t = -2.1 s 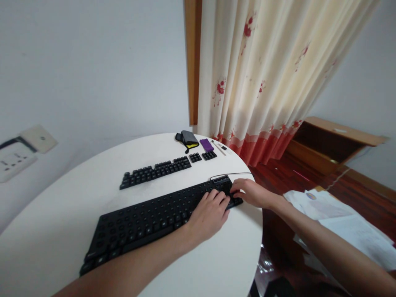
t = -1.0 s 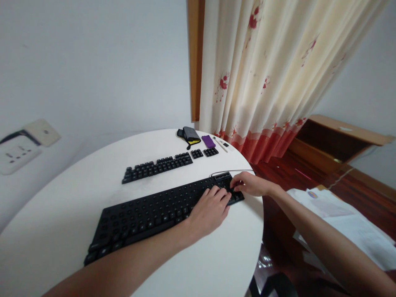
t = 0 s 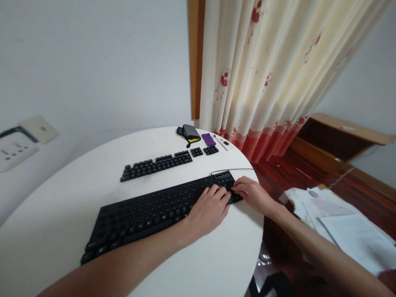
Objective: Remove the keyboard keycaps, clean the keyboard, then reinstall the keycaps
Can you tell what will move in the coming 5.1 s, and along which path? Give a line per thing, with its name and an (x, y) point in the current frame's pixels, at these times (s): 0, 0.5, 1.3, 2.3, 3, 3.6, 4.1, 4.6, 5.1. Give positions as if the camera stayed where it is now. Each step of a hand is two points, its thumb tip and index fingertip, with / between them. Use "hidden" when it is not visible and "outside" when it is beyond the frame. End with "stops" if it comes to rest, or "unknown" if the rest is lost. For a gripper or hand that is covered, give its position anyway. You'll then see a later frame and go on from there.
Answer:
black keyboard: (171, 208) (171, 208) (171, 208) (190, 207) (189, 208) (195, 217) (195, 218) (191, 221) (200, 205)
left hand: (230, 206)/(232, 195) (230, 206)/(232, 194) (231, 202)/(232, 190) (156, 197)/(162, 189) (92, 240)/(88, 228) outside/(47, 282) (67, 201)/(78, 193) (102, 225)/(104, 218) (120, 188)/(125, 187)
right hand: (236, 189)/(230, 194) (236, 190)/(234, 194) (241, 198)/(237, 185) (237, 203)/(236, 188) (235, 196)/(235, 182) (240, 191)/(240, 180) (240, 190)/(240, 179) (232, 188)/(234, 177) (230, 180)/(234, 172)

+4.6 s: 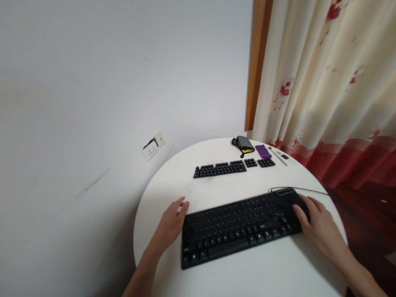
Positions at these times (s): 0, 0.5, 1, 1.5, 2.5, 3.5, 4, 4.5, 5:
black keyboard: (246, 224) (254, 213) (258, 209) stops
wide black keycap: hidden hidden (193, 175) (190, 185) (195, 208) (198, 210) (197, 210) (197, 211) hidden
small black keycap: hidden hidden (203, 176) (201, 179) (214, 204) (212, 209) (210, 212) (206, 217) (205, 218)
left hand: (188, 201)/(187, 198) (195, 180)/(198, 180) (196, 180)/(199, 176) (193, 187)/(196, 186) (199, 220)/(203, 216) (201, 223)/(204, 219) (202, 218)/(206, 219) (200, 219)/(200, 218) (198, 219)/(199, 214)
right hand: (295, 206)/(297, 194) (293, 197)/(297, 189) (209, 182)/(206, 178) (201, 178)/(201, 181) (215, 204)/(213, 206) (214, 211)/(211, 213) (213, 214)/(210, 216) (208, 219)/(204, 222) (207, 219)/(205, 222)

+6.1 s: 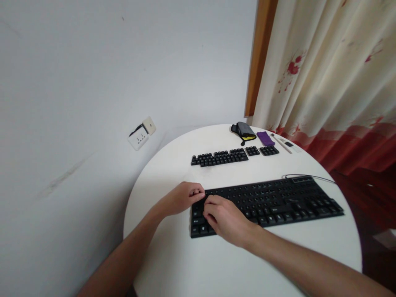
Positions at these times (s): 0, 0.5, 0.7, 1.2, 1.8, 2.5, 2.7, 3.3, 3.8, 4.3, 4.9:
small black keycap: hidden hidden hidden hidden hidden hidden hidden (203, 166) (203, 168) (204, 168) (217, 184)
small black keycap: hidden hidden hidden hidden hidden hidden hidden (207, 165) (208, 167) (208, 168) (221, 185)
left hand: (203, 195)/(202, 200) (204, 196)/(203, 200) (204, 196)/(204, 200) (203, 196)/(204, 200) (202, 195)/(204, 193) (203, 178)/(203, 180) (203, 167)/(205, 165) (203, 168)/(206, 165) (206, 168)/(207, 166) (207, 170)/(208, 168) (222, 187)/(223, 188)
right hand: (208, 215)/(209, 222) (210, 214)/(208, 221) (213, 211)/(212, 217) (208, 213)/(208, 221) (207, 220)/(208, 220) (209, 225)/(201, 199) (213, 225)/(200, 199) (216, 227)/(205, 201) (217, 227)/(205, 201) (216, 200)/(212, 196) (224, 189)/(223, 189)

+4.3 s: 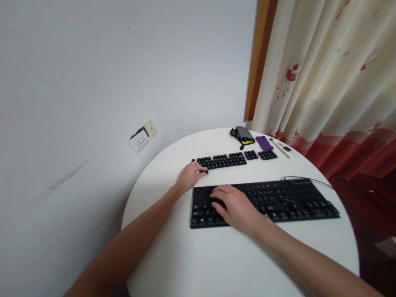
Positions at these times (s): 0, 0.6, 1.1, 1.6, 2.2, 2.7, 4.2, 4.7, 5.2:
small black keycap: (202, 172) (214, 188) (213, 197) (211, 203) (208, 206) hidden hidden hidden hidden
small black keycap: (207, 172) (219, 189) (222, 187) (222, 188) (219, 197) (216, 202) (216, 206) (216, 205) hidden
left hand: (206, 173)/(207, 171) (219, 191)/(221, 192) (212, 202)/(216, 198) (212, 207)/(214, 206) (213, 204)/(212, 203) (212, 205)/(210, 205) (211, 204)/(208, 204) (211, 205)/(209, 205) (208, 169)/(212, 164)
right hand: (214, 203)/(209, 199) (221, 193)/(220, 192) (224, 189)/(221, 189) (225, 189)/(222, 189) (222, 198)/(219, 201) (219, 204)/(214, 205) (218, 207)/(222, 212) (218, 205)/(220, 210) (218, 203)/(219, 205)

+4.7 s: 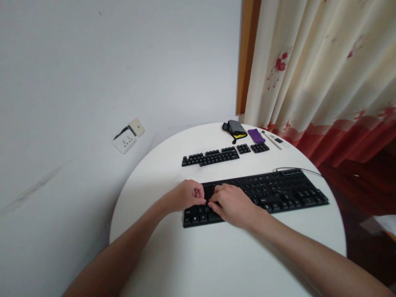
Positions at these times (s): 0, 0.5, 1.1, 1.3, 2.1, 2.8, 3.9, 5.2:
small black keycap: hidden hidden hidden (202, 166) (202, 171) (211, 186) (213, 198) (214, 200)
small black keycap: hidden hidden hidden (206, 165) (207, 171) (216, 185) (222, 178) (219, 197)
left hand: (204, 203)/(201, 203) (199, 167)/(203, 161) (203, 167)/(206, 164) (203, 168)/(206, 164) (205, 173)/(208, 170) (217, 192)/(218, 187) (216, 203)/(219, 200) (216, 198)/(215, 201)
right hand: (210, 203)/(213, 207) (210, 201)/(211, 203) (212, 197)/(212, 199) (212, 197)/(212, 199) (213, 194)/(213, 197) (219, 188)/(217, 185) (223, 180)/(220, 180) (221, 198)/(220, 202)

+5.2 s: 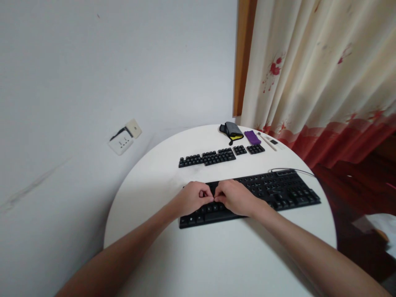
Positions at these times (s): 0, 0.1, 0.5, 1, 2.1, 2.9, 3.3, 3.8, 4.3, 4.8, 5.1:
small black keycap: hidden hidden hidden hidden hidden hidden (206, 165) (208, 166) (216, 171) (220, 186) (223, 194)
small black keycap: hidden hidden hidden hidden hidden hidden (211, 164) (212, 165) (221, 171) (225, 168) (226, 169)
left hand: (213, 199)/(211, 202) (213, 198)/(212, 202) (211, 198)/(211, 201) (210, 197)/(210, 201) (206, 172)/(209, 171) (209, 167)/(213, 162) (208, 167)/(211, 161) (211, 167)/(212, 165) (219, 173)/(221, 170) (221, 187)/(226, 187) (224, 196)/(227, 194)
right hand: (217, 199)/(216, 202) (217, 199)/(216, 200) (215, 200)/(218, 197) (215, 199)/(220, 195) (217, 199)/(220, 196) (213, 188)/(220, 195) (213, 189)/(220, 195) (214, 189)/(219, 194) (218, 174)/(220, 171) (226, 170)/(224, 169) (227, 170)/(224, 171)

